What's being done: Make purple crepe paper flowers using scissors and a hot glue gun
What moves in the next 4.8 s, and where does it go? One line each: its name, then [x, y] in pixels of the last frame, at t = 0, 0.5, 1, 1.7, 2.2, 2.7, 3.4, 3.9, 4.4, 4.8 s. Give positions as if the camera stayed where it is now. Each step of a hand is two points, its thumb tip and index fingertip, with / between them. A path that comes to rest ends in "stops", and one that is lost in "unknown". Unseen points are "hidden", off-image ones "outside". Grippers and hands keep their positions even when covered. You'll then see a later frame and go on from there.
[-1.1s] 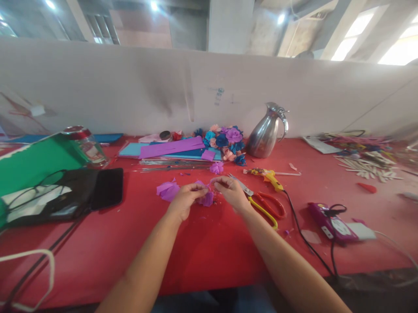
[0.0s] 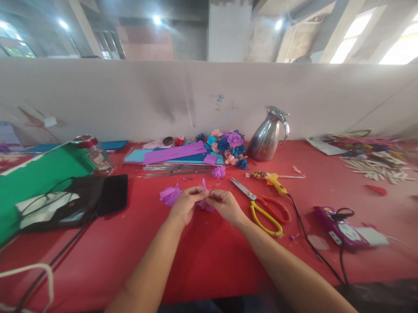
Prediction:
wooden stick with rolled purple paper bud: [204, 187] [188, 180] [202, 186] [199, 188] [199, 187] [202, 187] [204, 186] [193, 180] [198, 183] [211, 190]
left hand: [210, 193]/[205, 196] [197, 185]/[191, 185] [207, 191]/[202, 191] [203, 187]/[201, 186] [206, 191]/[200, 194] [207, 191]/[204, 191] [208, 193]/[208, 191] [198, 186]/[195, 186] [204, 191]/[199, 191] [212, 203]/[209, 203]
right hand: [204, 200]/[204, 205] [221, 185]/[218, 191] [205, 201]/[201, 202] [206, 203]/[201, 204] [207, 203]/[201, 205] [205, 202]/[201, 204] [205, 200]/[204, 206] [211, 194]/[210, 202] [209, 192]/[208, 188] [217, 189]/[212, 182]

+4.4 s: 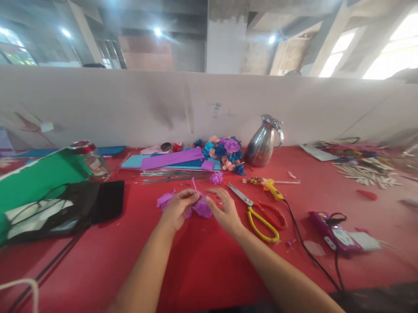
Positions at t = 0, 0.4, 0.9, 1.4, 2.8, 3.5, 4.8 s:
wooden stick with rolled purple paper bud: [196, 189] [209, 196] [210, 197] [210, 197] [205, 193] [199, 189] [203, 192]
yellow-handled scissors: [254, 213] [254, 213] [254, 213] [254, 213] [254, 213] [252, 214] [241, 226]
left hand: [201, 197]/[197, 197] [210, 209]/[206, 209] [210, 210]/[207, 210] [210, 210]/[207, 211] [206, 201]/[205, 202] [201, 194]/[200, 196] [203, 195]/[203, 195]
right hand: [207, 198]/[205, 194] [214, 195]/[210, 188] [217, 196]/[211, 192] [215, 195]/[212, 192] [242, 204]/[240, 203] [254, 231]/[251, 208] [239, 233]/[238, 212]

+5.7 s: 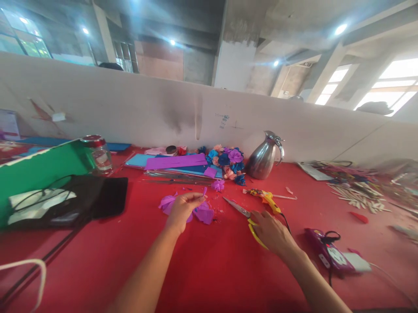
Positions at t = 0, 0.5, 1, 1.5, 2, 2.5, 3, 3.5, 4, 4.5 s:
wooden stick with rolled purple paper bud: [204, 194] [202, 193] [204, 193] [190, 186] [181, 183] [165, 187] [161, 187] [161, 185] [163, 186] [158, 187]
left hand: [207, 199]/[205, 197] [205, 199]/[205, 197] [206, 196]/[205, 196] [194, 191]/[189, 191] [187, 187]/[183, 188] [168, 191]/[168, 189] [166, 191]/[164, 189] [166, 189]/[163, 190] [169, 190]/[165, 190] [163, 190]/[161, 190]
right hand: [256, 224]/[252, 217] [205, 206]/[201, 201] [207, 211]/[202, 213] [222, 205]/[217, 203] [217, 209]/[212, 207] [212, 210]/[209, 210] [208, 217]/[198, 211] [201, 207]/[200, 208] stops

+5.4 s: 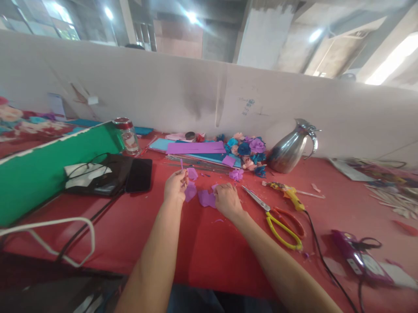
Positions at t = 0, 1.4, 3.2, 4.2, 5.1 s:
wooden stick with rolled purple paper bud: [182, 168] [226, 180] [207, 175] [219, 182] hidden
yellow hot glue gun: [291, 193] [291, 193] [292, 187] [253, 187] hidden
purple crepe paper petal: [215, 189] [236, 186] [226, 184] [234, 195] [235, 213]
left hand: [187, 171]/[184, 172] [228, 186]/[223, 186] [224, 187]/[221, 183] [236, 193]/[229, 192] [230, 213]/[226, 215]
right hand: [218, 194]/[214, 194] [242, 182]/[241, 184] [292, 194]/[296, 196] [237, 200]/[245, 197] unknown

